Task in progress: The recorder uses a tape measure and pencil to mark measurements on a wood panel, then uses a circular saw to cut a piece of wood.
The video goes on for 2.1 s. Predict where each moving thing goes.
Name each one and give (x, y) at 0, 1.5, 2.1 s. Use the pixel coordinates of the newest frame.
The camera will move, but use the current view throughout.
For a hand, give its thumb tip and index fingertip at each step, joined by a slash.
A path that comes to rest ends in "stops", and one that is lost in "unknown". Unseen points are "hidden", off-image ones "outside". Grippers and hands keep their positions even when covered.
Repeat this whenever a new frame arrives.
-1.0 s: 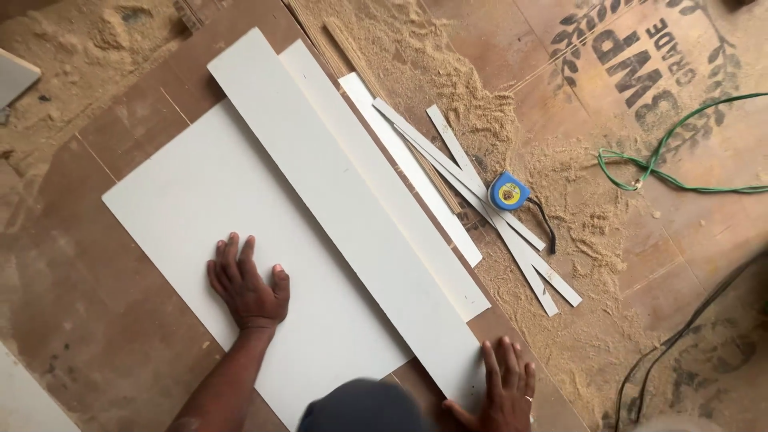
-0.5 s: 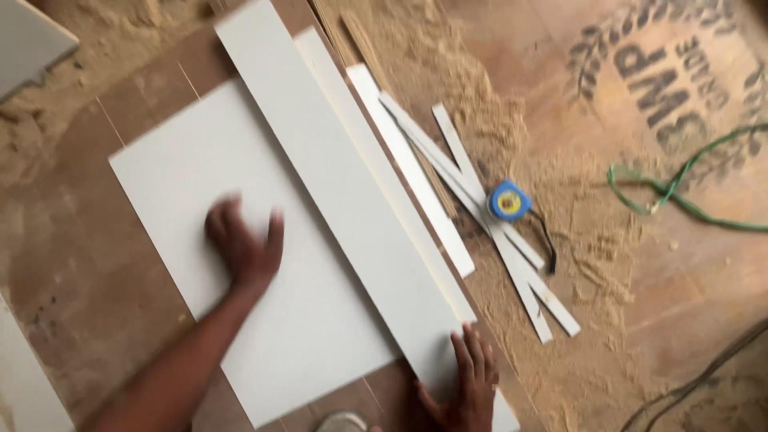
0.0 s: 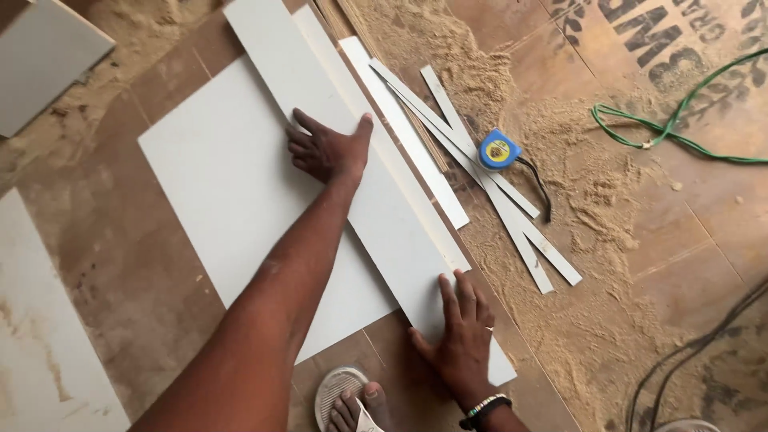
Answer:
long narrow white board: (366, 192) (380, 207) (377, 193)

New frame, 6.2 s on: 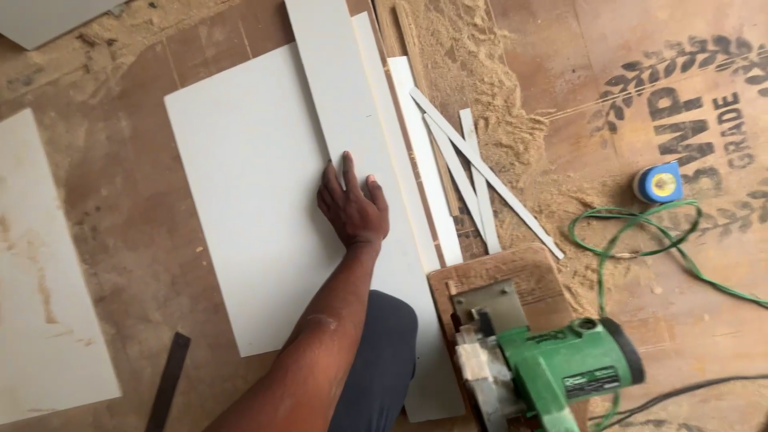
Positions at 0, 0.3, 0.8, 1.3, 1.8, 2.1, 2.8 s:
green circular saw: hidden hidden hidden (499, 283) (448, 147) (424, 65) outside
left hand: (370, 179)/(344, 154) (368, 180)/(341, 155) (362, 180)/(338, 157) (357, 183)/(336, 160) stops

